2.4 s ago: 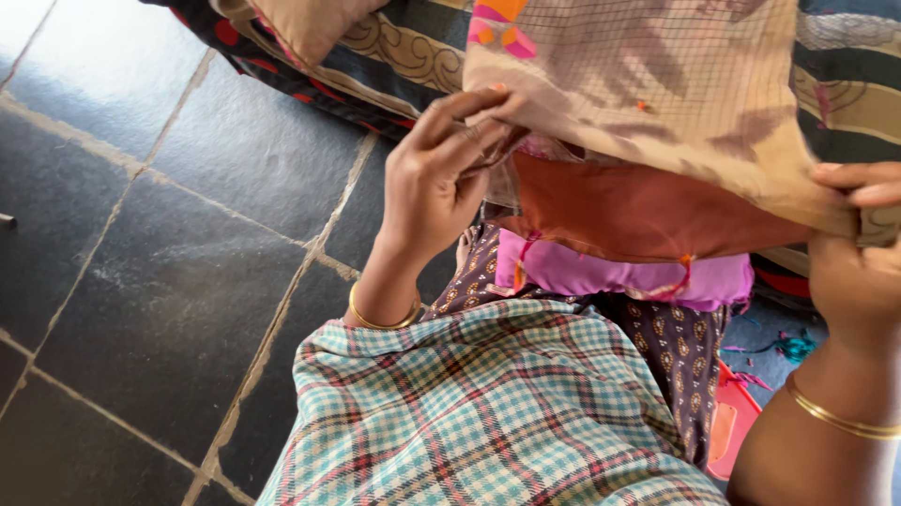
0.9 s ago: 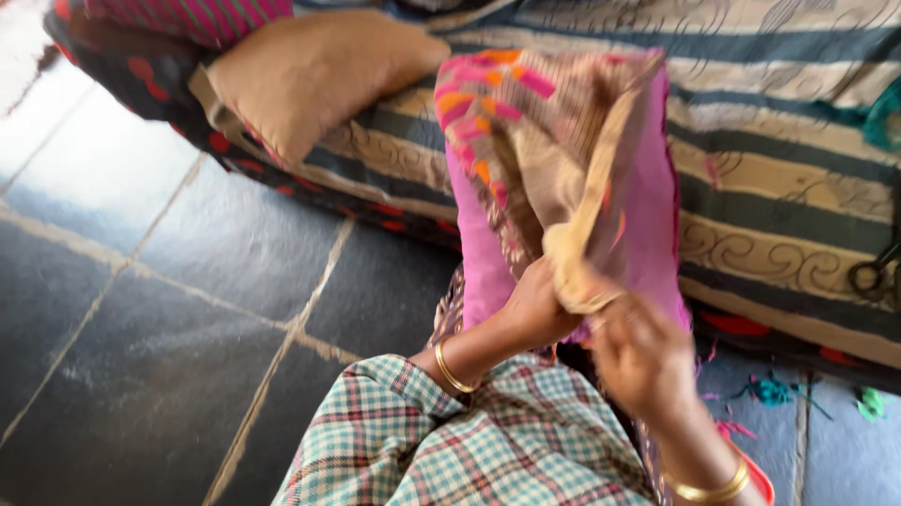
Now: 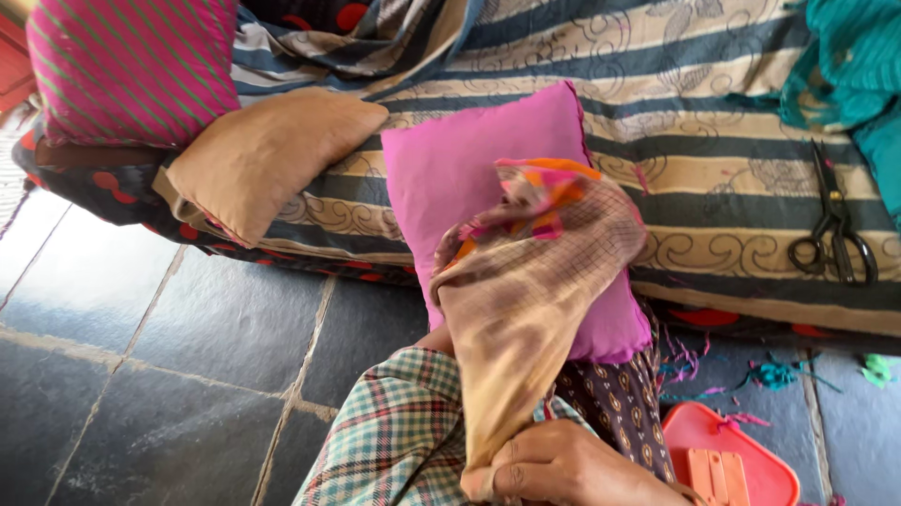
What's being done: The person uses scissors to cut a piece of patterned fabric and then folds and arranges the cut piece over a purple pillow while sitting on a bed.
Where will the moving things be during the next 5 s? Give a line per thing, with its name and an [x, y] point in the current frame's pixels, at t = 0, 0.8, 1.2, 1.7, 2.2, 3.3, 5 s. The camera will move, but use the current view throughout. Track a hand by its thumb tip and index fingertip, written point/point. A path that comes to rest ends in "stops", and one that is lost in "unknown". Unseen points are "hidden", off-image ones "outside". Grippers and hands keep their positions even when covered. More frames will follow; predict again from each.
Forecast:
brown patterned fabric with pink and orange shapes: [535, 288] [648, 327] [562, 321] [540, 301] [532, 304] [392, 328] [493, 214]
left hand: [579, 257]/[580, 230] [466, 269]/[476, 265] [339, 237]/[342, 224] [402, 269]/[387, 242] [433, 277]/[418, 247] [149, 303]/[169, 298] [481, 87]/[461, 59]
right hand: [513, 503]/[473, 482] [840, 319]/[820, 308] [750, 313]/[742, 302] [690, 313]/[709, 302] [655, 307]/[660, 294] [532, 353]/[519, 326] [555, 335]/[573, 312]

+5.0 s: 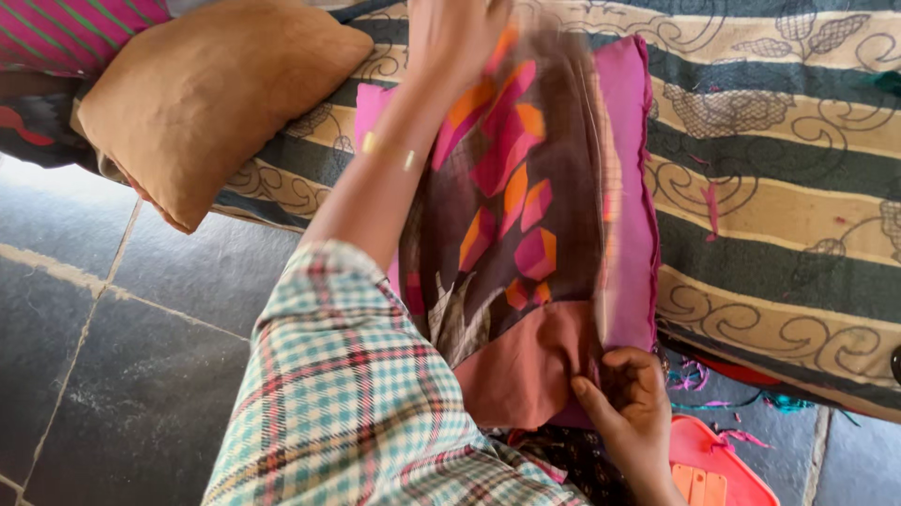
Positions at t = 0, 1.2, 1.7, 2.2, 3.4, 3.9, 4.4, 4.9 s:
brown patterned fabric with pink and orange shapes: [514, 232] [501, 277] [506, 258] [487, 233] [492, 240] [485, 237] [504, 243] [508, 249]
large black scissors: [895, 365] [895, 365] [895, 365] [895, 365] [895, 365] [895, 365] outside [838, 478]
left hand: [507, 19]/outside [577, 127]/[529, 53] [588, 75]/[565, 24] [539, 403]/[550, 392] [581, 385]/[614, 348] [583, 397]/[603, 344] [623, 389]/[620, 368] [623, 414]/[649, 379]
right hand: [582, 387]/[610, 359] [590, 397]/[623, 367] [687, 383]/[718, 358] [597, 385]/[630, 349] [648, 385]/[656, 374] [852, 387]/[877, 374] outside outside/[773, 505]

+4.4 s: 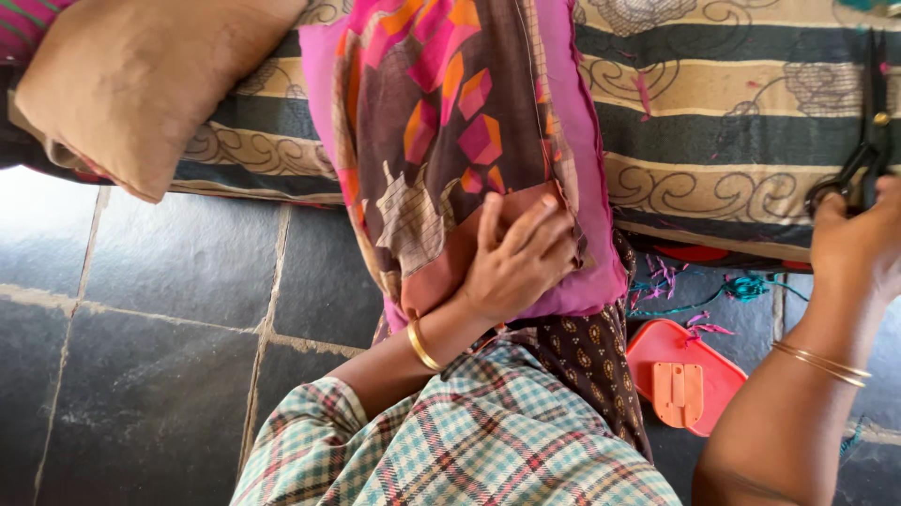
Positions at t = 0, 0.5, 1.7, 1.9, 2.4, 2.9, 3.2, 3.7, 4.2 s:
brown patterned fabric with pink and orange shapes: [450, 148] [455, 156] [472, 136] [470, 138] [462, 139] stops
large black scissors: [870, 141] [745, 316] [639, 379] [641, 384] [640, 387] [635, 375] [636, 367] [629, 358] [628, 352]
left hand: [571, 260]/[566, 241] [575, 284]/[592, 248] [605, 261]/[624, 258] [605, 260]/[625, 259] [616, 259]/[643, 257] [620, 255]/[654, 253] [624, 252]/[662, 254] [627, 253]/[663, 254] [633, 251]/[669, 252]
right hand: [831, 210]/[874, 197] [709, 360]/[712, 357] [654, 408]/[661, 393] [663, 415]/[668, 395] [664, 414]/[675, 398] [667, 408]/[677, 389] [668, 392]/[676, 379] [670, 379]/[680, 374] [674, 376]/[686, 381]

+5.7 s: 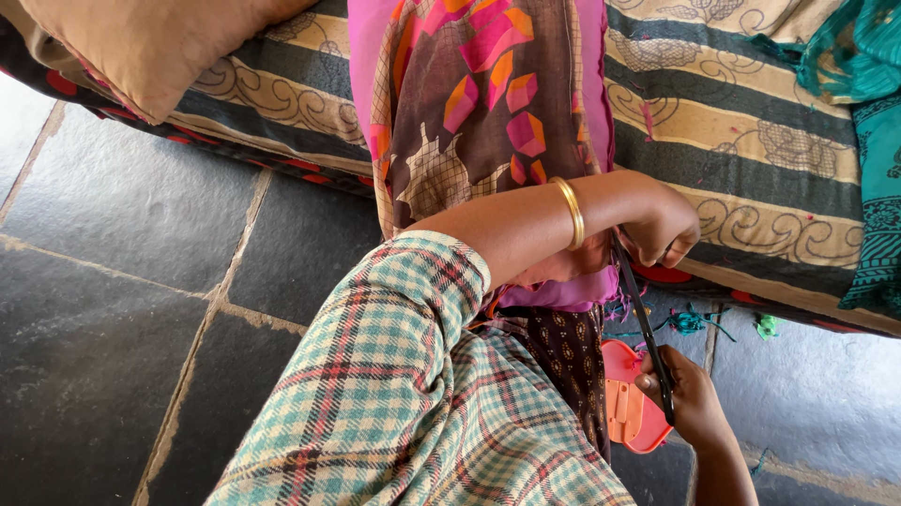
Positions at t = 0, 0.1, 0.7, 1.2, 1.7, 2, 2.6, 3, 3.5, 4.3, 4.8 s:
brown patterned fabric with pink and orange shapes: [486, 134] [486, 132] [481, 135] [483, 128] [483, 132] [484, 132] [475, 148] [462, 146] [491, 120] [475, 130] [460, 147]
large black scissors: [645, 326] [644, 325] [635, 309] [609, 309] [604, 319] [602, 320] [576, 332] [569, 337] [578, 352] [570, 364] [569, 355]
left hand: [639, 259]/[664, 265] [636, 264]/[665, 270] [639, 265]/[665, 268] [568, 249]/[575, 152] [548, 268]/[555, 169] [564, 237]/[575, 156] [572, 233]/[582, 226] [577, 232]/[592, 240] [568, 260]/[579, 152] [569, 265]/[590, 228] [573, 266]/[573, 249]
right hand: [635, 374]/[647, 373] [632, 370]/[646, 370] [623, 345]/[637, 344] [598, 348]/[617, 348] [588, 357]/[606, 362] [586, 361]/[606, 365] [569, 377]/[590, 376] [561, 383]/[579, 377] [574, 404]/[573, 396] [567, 409]/[578, 403] [567, 407]/[578, 403]

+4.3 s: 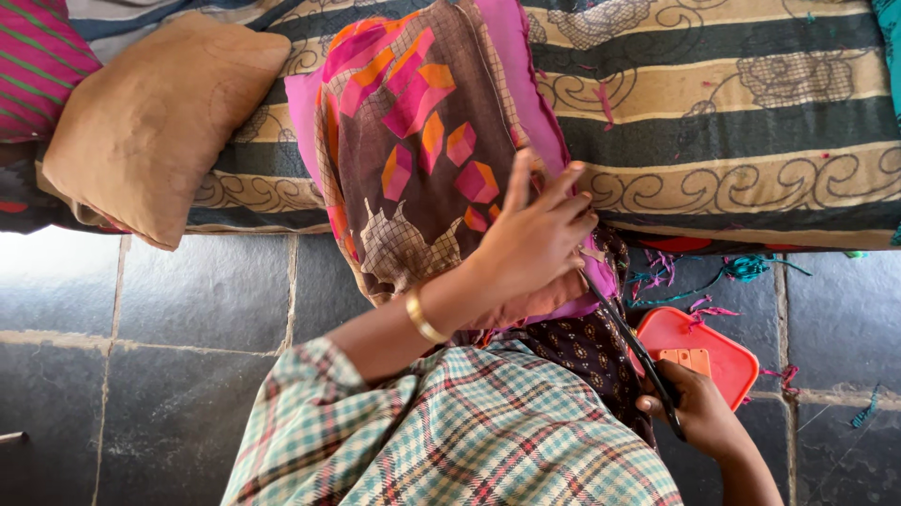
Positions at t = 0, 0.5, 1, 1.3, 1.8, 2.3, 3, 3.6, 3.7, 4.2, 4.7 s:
large black scissors: [633, 351] [626, 345] [634, 343] [635, 324] [625, 311] [625, 311] [612, 303] [621, 310] [622, 322] [615, 323] [608, 317]
left hand: [573, 266]/[586, 221] [591, 258]/[589, 239] [605, 253]/[616, 247] [608, 257]/[616, 249] [605, 261]/[611, 252] [614, 258]/[622, 252] [623, 254]/[632, 244] [533, 254]/[499, 176] [520, 261]/[504, 204] [532, 277]/[551, 220] [536, 282]/[556, 216]
right hand: [636, 403]/[653, 391] [631, 402]/[649, 393] [636, 395]/[645, 385] [640, 374]/[653, 365] [623, 353]/[638, 340] [625, 358]/[638, 348] [605, 340]/[627, 335] [620, 359]/[626, 351] [619, 370]/[626, 361] [606, 375]/[634, 360] [607, 374]/[634, 354]

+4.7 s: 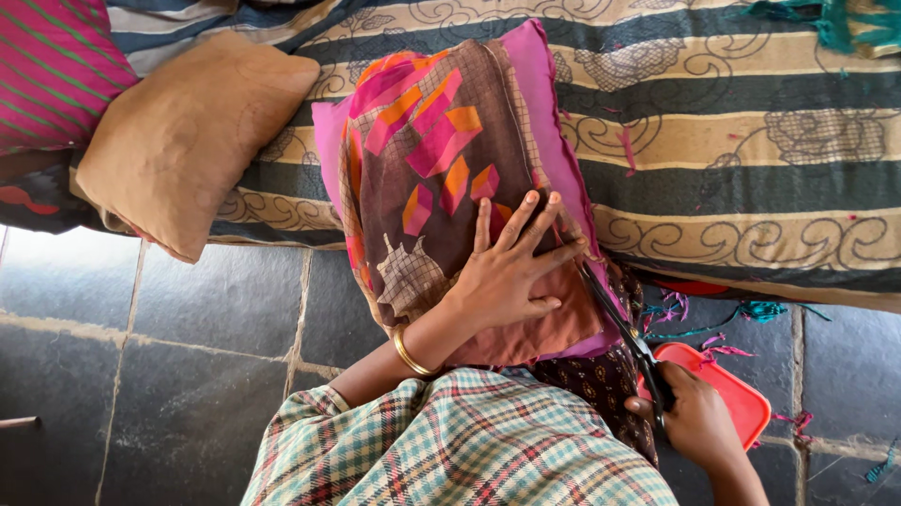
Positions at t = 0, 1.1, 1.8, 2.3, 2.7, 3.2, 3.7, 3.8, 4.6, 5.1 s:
large black scissors: [631, 340] [621, 332] [620, 329] [620, 326] [620, 323] [622, 322] [630, 338] [631, 335] [627, 316] [627, 311]
left hand: [558, 309]/[581, 245] [559, 308]/[565, 209] [558, 307]/[558, 206] [563, 309]/[551, 207] [563, 310]/[550, 208] [566, 312]/[550, 209] [512, 279]/[460, 191] [505, 285]/[452, 199] [503, 290]/[450, 206] unknown
right hand: [627, 400]/[656, 379] [623, 385]/[641, 376] [616, 380]/[638, 374] [612, 378]/[637, 366] [614, 372]/[641, 369] [611, 372]/[637, 364] [631, 396]/[642, 391] [632, 391]/[642, 384] [628, 377]/[640, 368] [626, 368]/[638, 365]

